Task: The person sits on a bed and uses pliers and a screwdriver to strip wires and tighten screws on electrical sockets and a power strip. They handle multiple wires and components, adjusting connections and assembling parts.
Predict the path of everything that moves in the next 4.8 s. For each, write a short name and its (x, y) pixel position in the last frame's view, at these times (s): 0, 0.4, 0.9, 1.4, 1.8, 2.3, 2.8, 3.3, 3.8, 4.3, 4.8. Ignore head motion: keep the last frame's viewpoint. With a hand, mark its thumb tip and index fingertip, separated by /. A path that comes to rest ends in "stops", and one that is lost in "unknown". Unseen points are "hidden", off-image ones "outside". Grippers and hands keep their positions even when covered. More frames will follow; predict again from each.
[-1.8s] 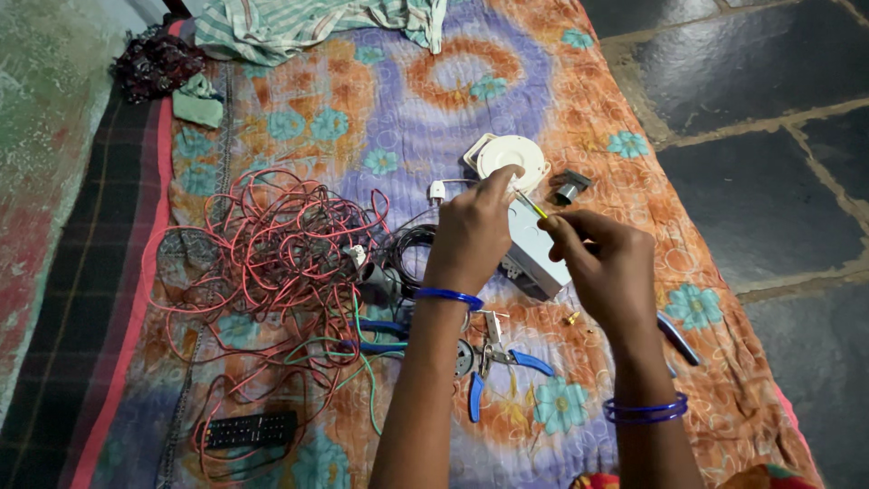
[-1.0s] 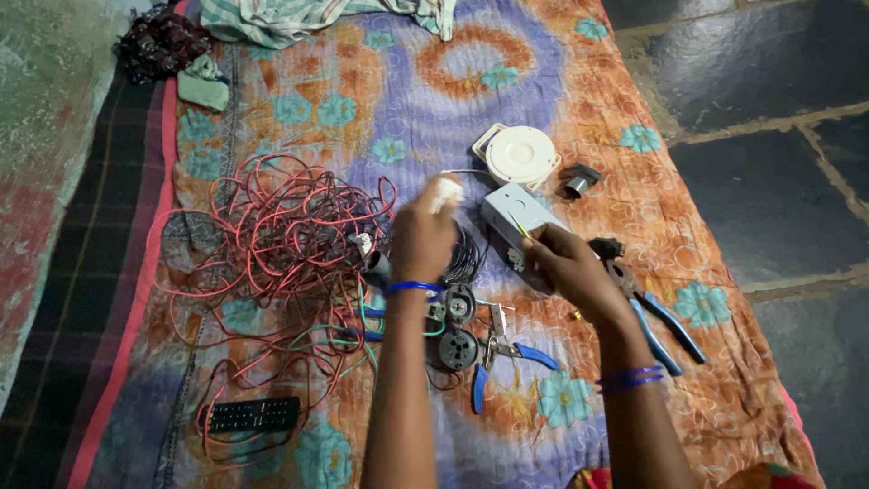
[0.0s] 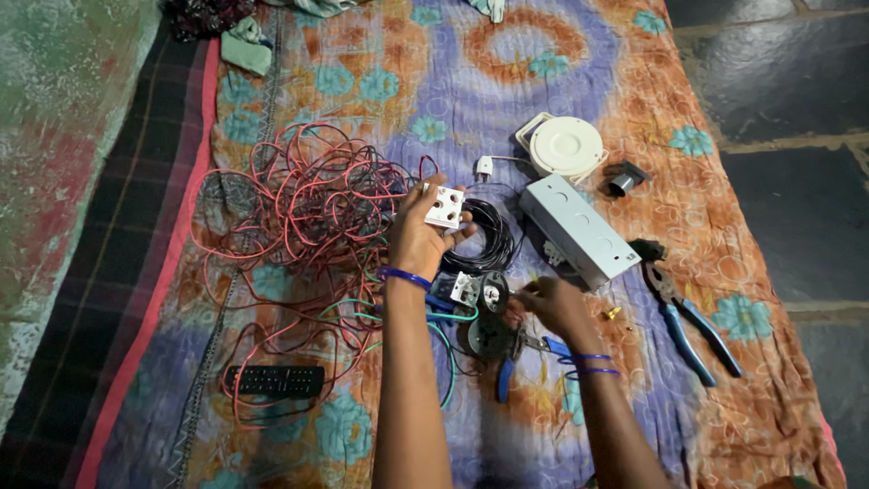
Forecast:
white square socket: (444, 206) (438, 207) (456, 209) (458, 213) (455, 214) (502, 245) (523, 267) (531, 252) (546, 233) (543, 240) (506, 241)
yellow screwdriver: (534, 283) (537, 278) (523, 320) (521, 319) (589, 295) (619, 281) (647, 264) (667, 257) (654, 256) (654, 256) (643, 259)
round grey socket disc with pin holes: (487, 337) (487, 337) (486, 337) (483, 340) (554, 320) (565, 287) (580, 259) (583, 252) (593, 248) (601, 247) (591, 263)
left hand: (430, 188)/(442, 178) (414, 188)/(436, 184) (437, 188)/(451, 188) (438, 188)/(452, 190) (436, 187)/(449, 192) (503, 208)/(509, 225) (553, 250)/(554, 258) (557, 258)/(562, 250) (572, 245)/(571, 228) (587, 254)/(581, 235) (497, 196)/(528, 211)
right hand: (518, 293)/(526, 294) (515, 293)/(519, 282) (510, 339)/(512, 337) (504, 339)/(507, 340) (572, 319)/(571, 327) (589, 292)/(591, 297) (608, 271)/(609, 278) (619, 263)/(621, 253) (611, 263)/(614, 252) (618, 261)/(621, 267) (616, 275)/(611, 283)

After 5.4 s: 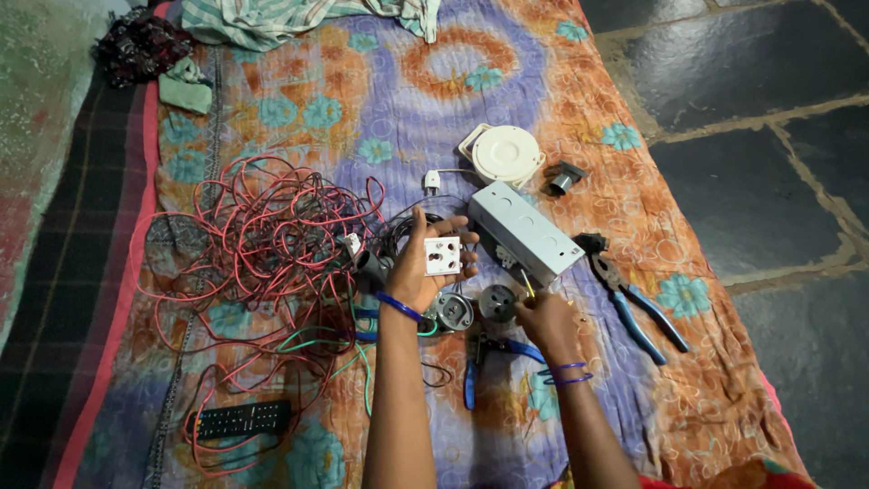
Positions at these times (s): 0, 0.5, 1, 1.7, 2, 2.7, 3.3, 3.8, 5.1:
white square socket: (443, 255) (457, 260) (513, 257) (509, 252) (502, 241) (502, 220) (512, 221) (518, 220) (523, 219)
yellow screwdriver: (528, 287) (626, 261) (618, 292) (627, 274) (635, 251) (615, 255) (593, 250) (575, 250) (577, 252)
left hand: (413, 210)/(463, 222) (473, 237)/(480, 232) (531, 233)/(535, 238) (497, 214)/(521, 222) (485, 202)/(513, 208) (467, 180)/(508, 176) (490, 179)/(527, 174) (501, 177)/(537, 172) (509, 173)/(546, 171)
right hand: (518, 304)/(524, 311) (608, 271)/(611, 274) (600, 313)/(605, 313) (597, 284)/(595, 278) (594, 261)/(591, 251) (565, 266)/(564, 255) (553, 251)/(552, 235) (536, 246)/(538, 230) (541, 240)/(541, 228)

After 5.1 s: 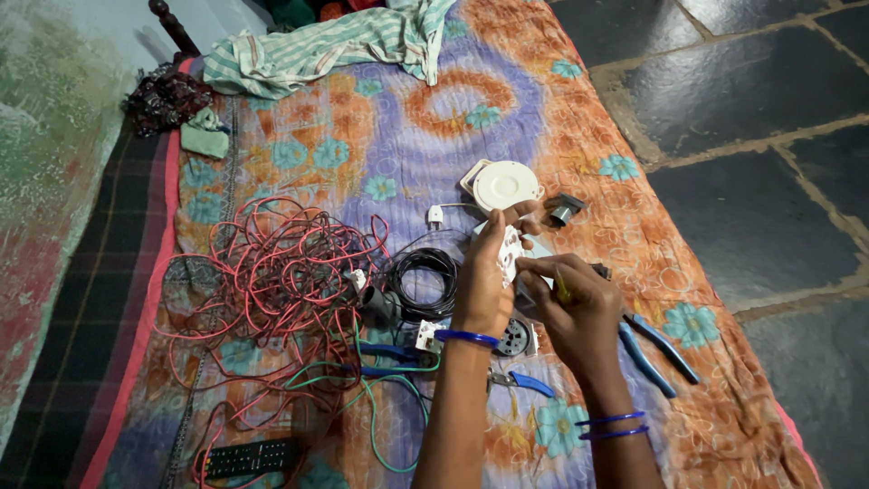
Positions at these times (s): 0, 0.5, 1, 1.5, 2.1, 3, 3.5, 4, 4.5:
yellow screwdriver: (561, 287) (573, 285) (579, 284) (582, 284) (594, 285) (576, 288) (574, 283) (554, 284) (549, 266)
left hand: (493, 212)/(529, 209) (494, 210)/(532, 207) (496, 211)/(533, 206) (500, 211)/(537, 202) (492, 210)/(536, 195) (504, 210)/(545, 194) (509, 213)/(548, 197) (508, 213)/(547, 195) (485, 213)/(526, 200)
right hand: (526, 275)/(525, 264) (529, 277)/(538, 264) (531, 275)/(536, 265) (530, 276)/(534, 261) (543, 271)/(541, 264) (543, 271)/(541, 260) (536, 269)/(544, 263) (532, 267)/(539, 269) (527, 254)/(527, 277)

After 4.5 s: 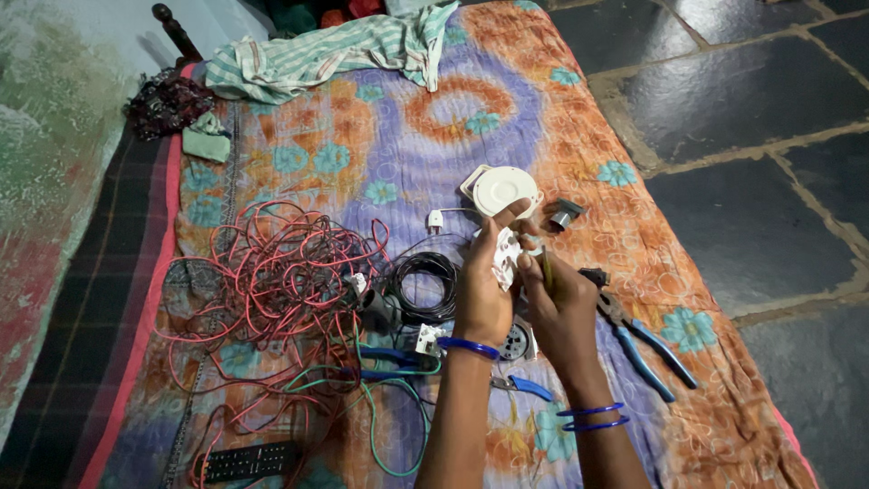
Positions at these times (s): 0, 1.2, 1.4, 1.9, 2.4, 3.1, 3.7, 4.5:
yellow screwdriver: (547, 270) (589, 277) (582, 274) (574, 277) stops
right hand: (526, 259)/(526, 281) (531, 271)/(540, 260) (532, 273)/(542, 264) (536, 274)/(540, 269) (535, 276)/(539, 272) (533, 276)/(533, 260) (526, 272)/(530, 266) (524, 274)/(524, 267)

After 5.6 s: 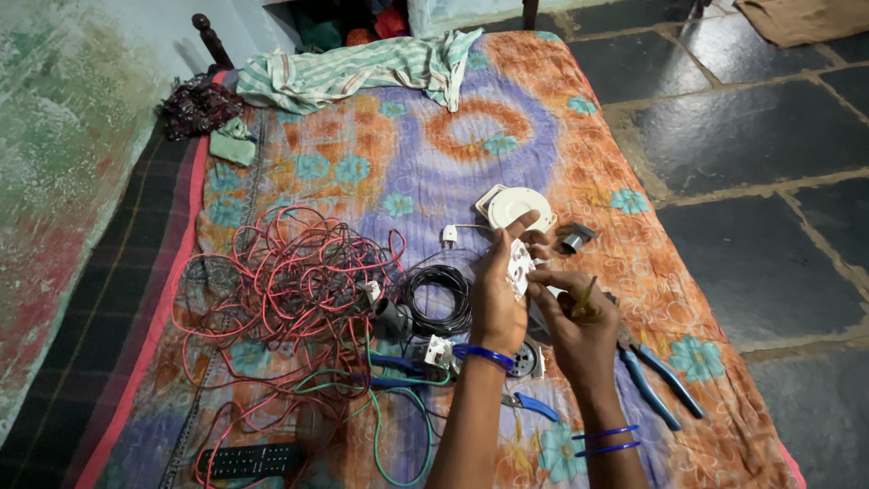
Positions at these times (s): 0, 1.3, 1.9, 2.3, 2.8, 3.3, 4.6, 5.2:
white square socket: (519, 269) (523, 266) (527, 265) (525, 266) (562, 304) (580, 364) (574, 377) (574, 377)
yellow screwdriver: (585, 297) (601, 296) (599, 297) (587, 294) (598, 305) (611, 353) (632, 343) (599, 314)
left hand: (497, 229)/(534, 216) (501, 225)/(540, 212) (508, 226)/(546, 212) (513, 233)/(547, 218) (537, 284)/(553, 281) (583, 353)/(583, 346) (777, 387)/(782, 367) (507, 386)/(515, 354)
right hand: (535, 288)/(535, 277) (547, 285)/(557, 285) (545, 286)/(554, 289) (539, 291)/(552, 293) (559, 321)/(572, 320) (591, 369)/(601, 366) (603, 346)/(611, 353) (578, 332)/(590, 330)

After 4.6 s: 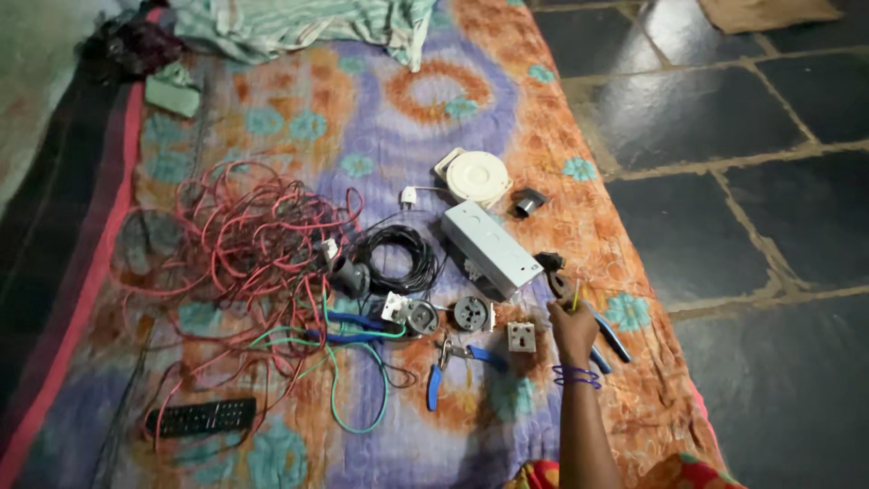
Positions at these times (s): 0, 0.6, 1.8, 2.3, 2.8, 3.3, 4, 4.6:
white square socket: (521, 337) (521, 337) (521, 337) (523, 318) stops
yellow screwdriver: (576, 299) (548, 271) (577, 306) (553, 309) (539, 309) (540, 309) (531, 311) (568, 304)
left hand: (686, 289)/(690, 273) (469, 276)/(476, 249) (512, 344)/(510, 308) (510, 336)/(512, 301) (519, 340)/(511, 310) stops
right hand: (550, 301)/(557, 308) (529, 288)/(539, 287) (576, 312)/(573, 300) (549, 314)/(554, 302) (538, 315)/(540, 300) (537, 316)/(539, 302) (534, 317)/(530, 309) (571, 308)/(567, 300)

